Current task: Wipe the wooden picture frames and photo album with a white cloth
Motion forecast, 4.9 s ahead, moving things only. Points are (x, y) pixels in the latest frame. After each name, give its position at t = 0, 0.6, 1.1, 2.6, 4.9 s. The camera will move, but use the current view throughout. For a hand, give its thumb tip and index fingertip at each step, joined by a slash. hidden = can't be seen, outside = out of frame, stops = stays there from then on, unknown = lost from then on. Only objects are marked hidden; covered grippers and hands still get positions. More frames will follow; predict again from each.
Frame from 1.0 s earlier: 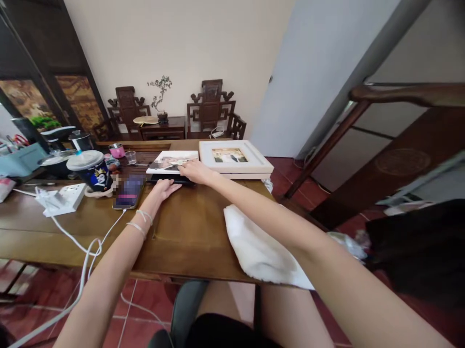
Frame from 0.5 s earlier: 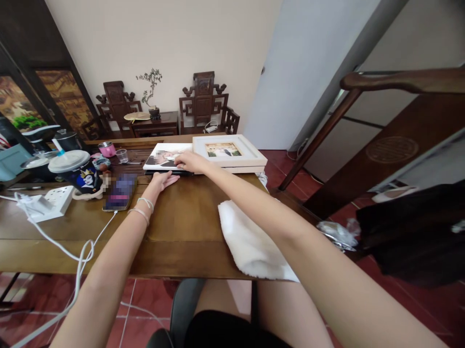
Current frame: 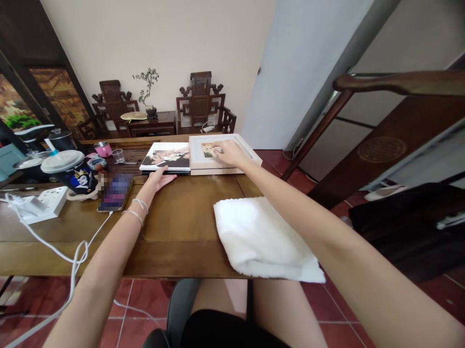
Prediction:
light wooden picture frame with golden wedding photo: (220, 151) (221, 149) (224, 147) (225, 147) (192, 197)
white cloth: (263, 239) (263, 239) (263, 239) (263, 239) (327, 189)
left hand: (168, 166)/(167, 169) (188, 151)/(184, 154) (199, 154)/(195, 149) (185, 161)/(182, 160) (148, 204)/(153, 201)

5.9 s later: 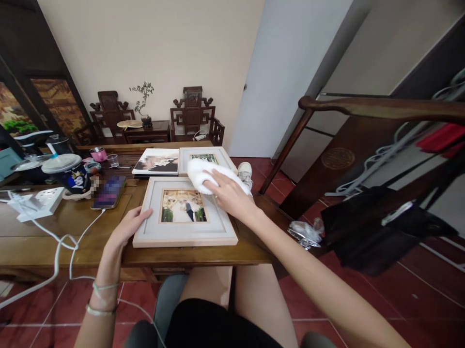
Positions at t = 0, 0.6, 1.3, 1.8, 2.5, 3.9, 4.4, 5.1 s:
white cloth: (214, 177) (214, 191) (216, 190) (218, 199) (219, 217) (214, 182) (216, 204) (179, 179)
left hand: (155, 210)/(152, 213) (152, 211)/(163, 194) (161, 208)/(164, 197) (160, 206)/(165, 197) (160, 206)/(164, 194) (162, 208)/(166, 198) (163, 202)/(167, 196) (158, 207)/(170, 198)
right hand: (222, 192)/(200, 187) (223, 211)/(200, 204) (217, 208)/(200, 200) (223, 218)/(202, 205) (231, 245)/(202, 234) (215, 199)/(200, 187) (227, 228)/(202, 219) (177, 194)/(166, 186)

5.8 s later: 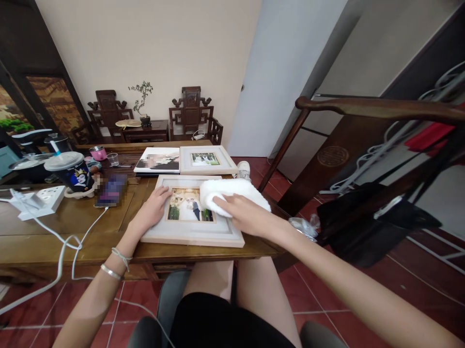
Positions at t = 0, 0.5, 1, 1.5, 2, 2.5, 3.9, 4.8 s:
white cloth: (232, 196) (222, 214) (215, 218) (226, 193) (221, 191) (222, 190) (217, 188) (216, 200)
right hand: (239, 212)/(218, 209) (231, 237)/(206, 234) (220, 240)/(198, 239) (234, 210)/(214, 205) (222, 208)/(206, 204) (224, 205)/(206, 201) (225, 203)/(206, 198) (231, 220)/(207, 216)

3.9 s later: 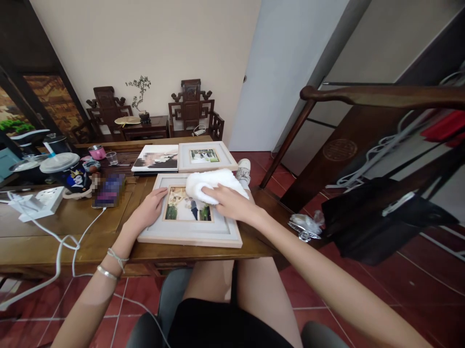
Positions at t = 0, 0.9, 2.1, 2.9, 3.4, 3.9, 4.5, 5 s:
white cloth: (215, 187) (213, 200) (214, 181) (215, 187) (215, 188) (217, 198) (215, 186) (221, 214)
right hand: (222, 203)/(203, 197) (228, 221)/(204, 216) (221, 198)/(202, 193) (225, 205)/(205, 204) (228, 208)/(207, 206) (231, 218)/(208, 216) (224, 202)/(203, 197) (240, 242)/(207, 236)

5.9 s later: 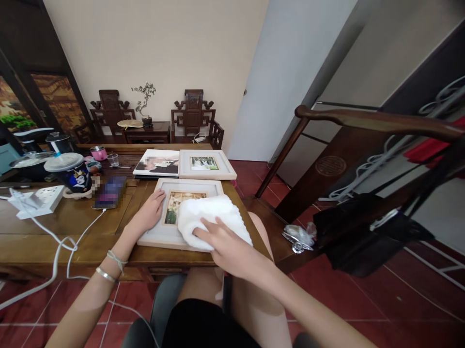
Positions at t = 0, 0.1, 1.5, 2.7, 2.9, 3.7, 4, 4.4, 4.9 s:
white cloth: (212, 221) (215, 220) (217, 199) (212, 190) (207, 204) (175, 185) (185, 183) (233, 182) (242, 222)
right hand: (221, 245)/(194, 236) (226, 249)/(197, 239) (226, 220)/(204, 217) (213, 207)/(196, 196) (209, 225)/(188, 215) (175, 199)/(159, 191) (186, 199)/(171, 191) (230, 191)/(212, 185) (252, 246)/(220, 238)

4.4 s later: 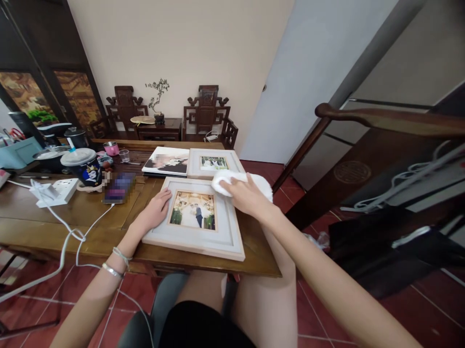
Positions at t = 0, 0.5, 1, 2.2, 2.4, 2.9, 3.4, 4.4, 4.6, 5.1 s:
white cloth: (242, 186) (249, 229) (238, 200) (238, 209) (240, 219) (239, 236) (230, 193) (226, 218) stops
right hand: (239, 195)/(220, 187) (258, 255)/(224, 243) (239, 217)/(219, 206) (241, 230)/(217, 217) (246, 244)/(219, 229) (240, 266)/(210, 245) (228, 209)/(211, 198) (227, 241)/(204, 228) stops

